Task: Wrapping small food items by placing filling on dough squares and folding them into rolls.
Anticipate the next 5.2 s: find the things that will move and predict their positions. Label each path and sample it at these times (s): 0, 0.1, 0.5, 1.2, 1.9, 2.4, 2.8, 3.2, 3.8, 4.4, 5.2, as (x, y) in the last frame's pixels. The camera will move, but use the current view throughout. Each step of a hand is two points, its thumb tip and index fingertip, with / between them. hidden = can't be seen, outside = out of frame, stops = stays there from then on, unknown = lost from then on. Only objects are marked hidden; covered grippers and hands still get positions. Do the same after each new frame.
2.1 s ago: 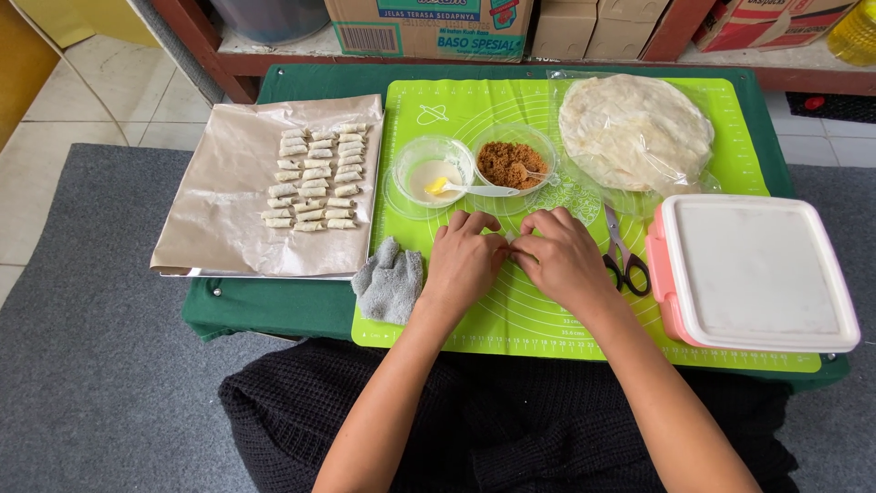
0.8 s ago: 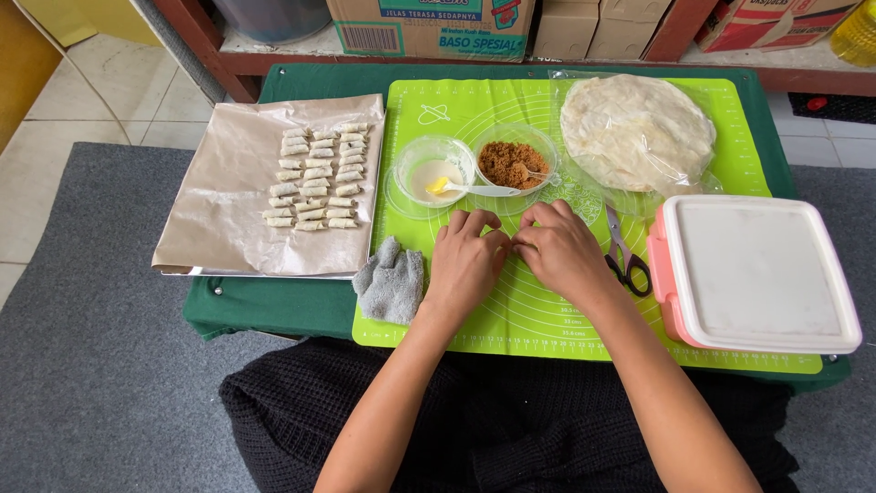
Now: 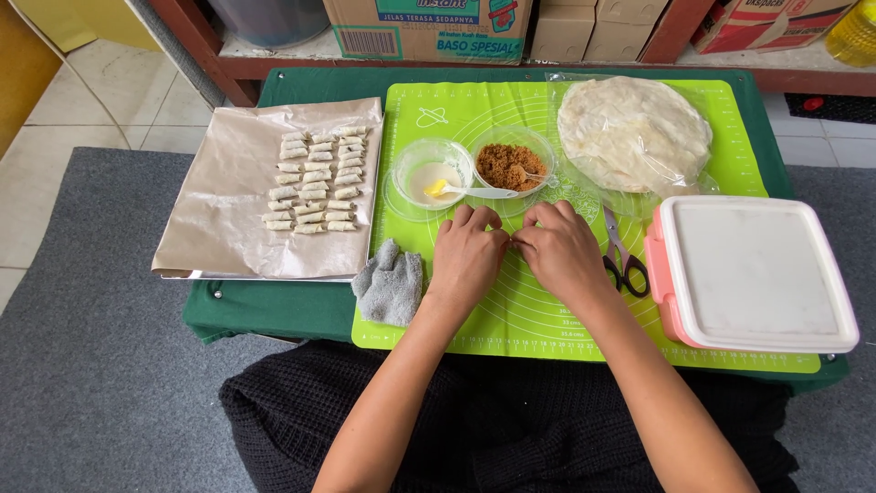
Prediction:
small filled dough roll: hidden hidden hidden hidden (509, 252) (424, 256) (313, 244) (262, 237) (261, 241) (267, 237) (269, 238)
left hand: (501, 244)/(502, 245) (504, 241)/(503, 243) (506, 237)/(501, 240) (504, 241)/(505, 243) (496, 255)/(499, 249) (408, 261)/(422, 248) (304, 251)/(316, 236) (252, 250)/(256, 233) (263, 248)/(262, 239) (258, 246)/(257, 235) (260, 241)/(262, 235)
right hand: (523, 244)/(521, 243) (521, 244)/(521, 244) (521, 238)/(522, 240) (526, 242)/(526, 245) (507, 260)/(522, 257) (433, 263)/(435, 254) (326, 249)/(328, 244) (281, 241)/(277, 236) (272, 239)/(270, 240) (288, 231)/(282, 227) (275, 231)/(277, 230)

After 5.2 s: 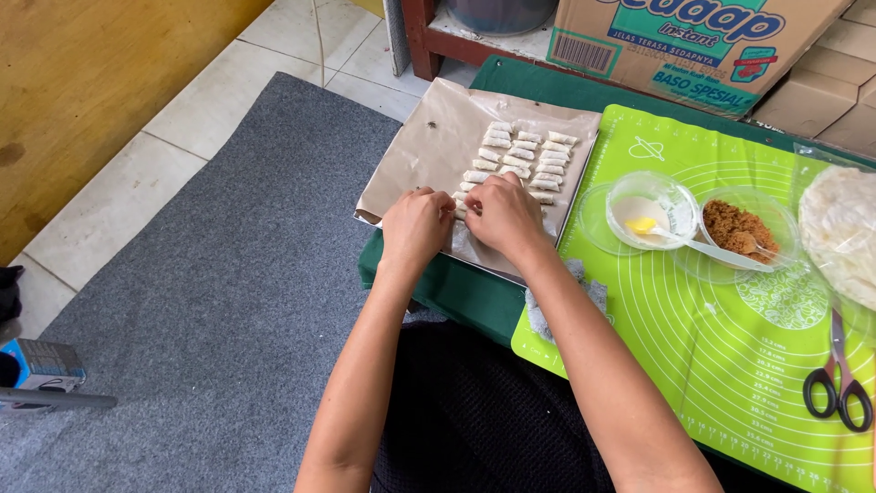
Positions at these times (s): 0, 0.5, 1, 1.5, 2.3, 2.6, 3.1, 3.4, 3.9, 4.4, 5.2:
left hand: (446, 215)/(449, 210) (448, 218)/(451, 212) (449, 218)/(453, 212) (455, 220)/(460, 202) (469, 214)/(465, 193) (472, 205)/(469, 194) (467, 202)/(466, 195) (467, 202)/(466, 197) (463, 202)/(464, 197) (449, 206)/(453, 202) (449, 214)/(455, 212)
right hand: (469, 212)/(469, 211) (462, 219)/(462, 219) (462, 221)/(464, 220) (470, 217)/(467, 210) (476, 210)/(471, 204) (471, 211)/(469, 203) (468, 211)/(460, 198) (470, 203)/(458, 195) (467, 208)/(463, 206) (467, 219)/(467, 213) (465, 215)/(461, 216)

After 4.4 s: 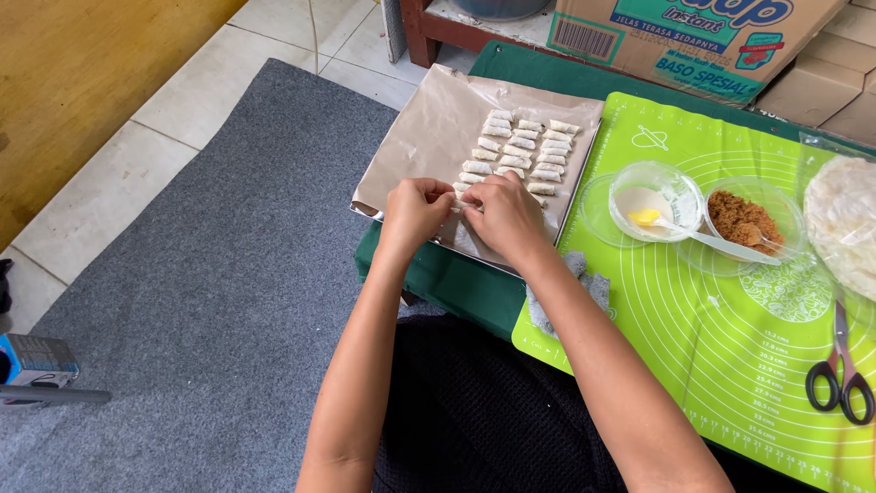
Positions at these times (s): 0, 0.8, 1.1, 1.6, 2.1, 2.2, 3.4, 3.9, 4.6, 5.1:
grey cloth: (569, 294) (569, 294) (569, 294) (569, 294) (569, 294) (624, 337) (779, 325) (724, 341) (600, 321) (601, 323)
left hand: (447, 198)/(452, 194) (447, 207)/(454, 205) (445, 208)/(455, 204) (445, 211)/(455, 198) (541, 281)/(540, 263) (556, 301)/(550, 279) (701, 318)/(708, 282) (654, 325)/(666, 294) (560, 303)/(581, 288) (638, 311)/(662, 291)
right hand: (467, 212)/(466, 205) (464, 207)/(460, 209) (468, 210)/(462, 210) (487, 201)/(483, 196) (565, 265)/(555, 253) (580, 280)/(573, 265) (733, 317)/(724, 288) (692, 329)/(689, 294) (594, 313)/(593, 304) (691, 319)/(691, 307)

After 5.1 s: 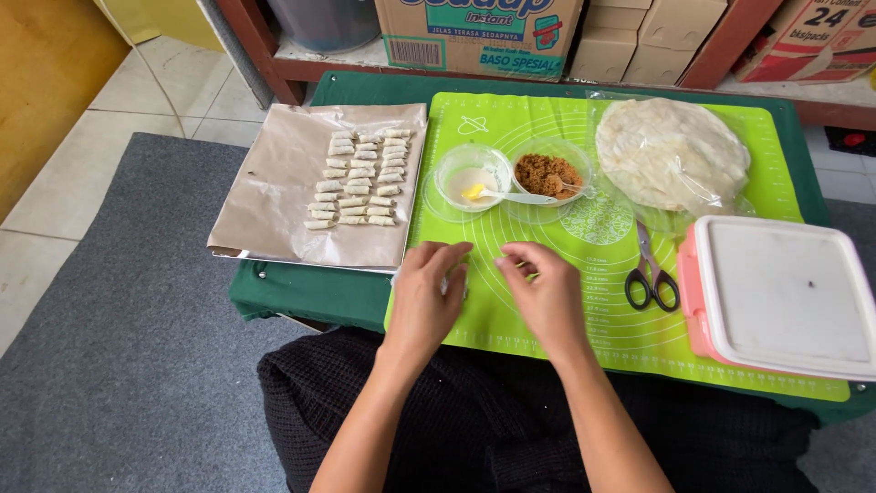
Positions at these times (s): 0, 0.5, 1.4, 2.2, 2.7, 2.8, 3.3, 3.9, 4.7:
white container lid: (787, 294) (786, 293) (790, 293) (837, 252) (855, 250) (856, 250) (860, 250) (856, 248) (852, 247)
left hand: (458, 270)/(470, 247) (628, 314)/(642, 295) (663, 321)/(690, 291) (732, 297)/(735, 297) (729, 285)/(736, 290) (733, 281)/(737, 281) (735, 271)/(760, 276) (734, 269)/(733, 270) (754, 274)/(741, 263)
right hand: (499, 264)/(499, 254) (686, 286)/(700, 279) (732, 322)/(740, 309) (845, 307)/(861, 285) (869, 307)/outside (875, 309)/outside (874, 309)/outside (864, 306)/outside (849, 295)/(874, 285)

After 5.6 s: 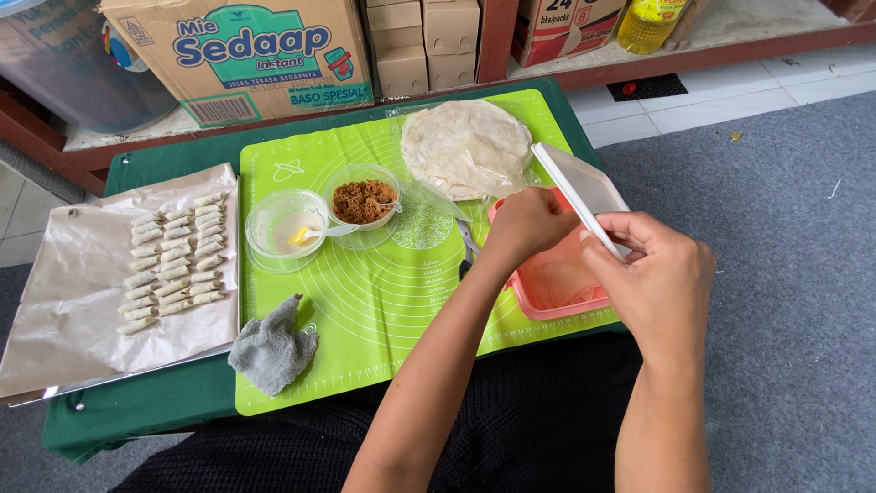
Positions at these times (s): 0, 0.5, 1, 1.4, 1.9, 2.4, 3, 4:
white container lid: (583, 194) (583, 206) (579, 243) stops
thin dough wrapper piece: hidden (506, 215) (462, 258) (435, 282) (384, 276) (375, 279) stops
left hand: (567, 226)/(561, 230) (485, 198)/(492, 202) (431, 244)/(433, 246) (412, 268)/(417, 269) (384, 279)/(369, 239) (362, 300)/(373, 297) (372, 294)/(380, 280) (370, 267)/(360, 235)
right hand: (582, 236)/(597, 221) (568, 257)/(578, 241) (523, 293)/(532, 280) (465, 275)/(472, 240) (414, 273)/(405, 263) (405, 279)/(393, 274) (408, 297)/(400, 286) (388, 204)/(389, 198)

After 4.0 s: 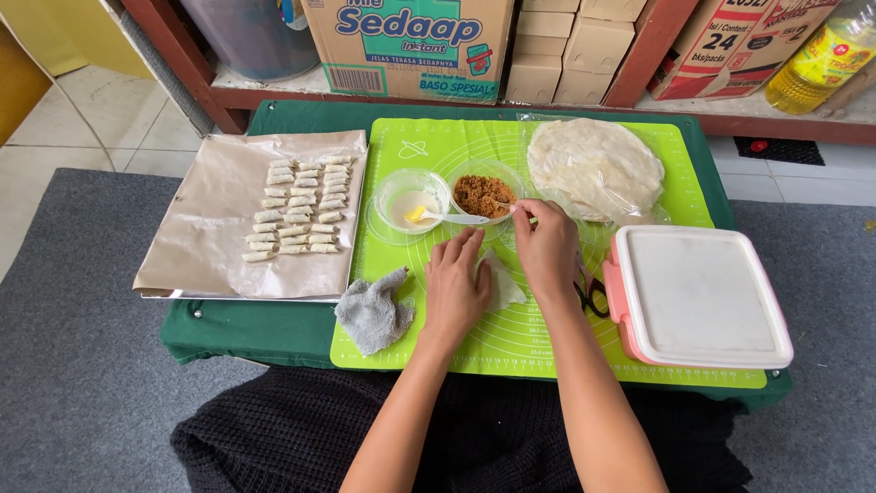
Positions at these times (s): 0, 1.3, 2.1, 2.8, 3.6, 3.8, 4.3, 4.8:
small clear plastic spoon: (508, 205) (499, 212) (519, 236) (509, 282) (510, 292) (508, 296) (512, 286) (511, 289)
small portion of brown filling: hidden hidden (496, 237) (490, 283) (492, 292) stops
left hand: (483, 265)/(481, 232) (474, 266)/(481, 231) (459, 283)/(464, 259) (464, 293)/(464, 276) (469, 299)/(467, 281) stops
right hand: (516, 210)/(517, 204) (514, 207)/(512, 207) (550, 234)/(537, 238) (538, 281)/(528, 282) (534, 288)/(529, 287) stops

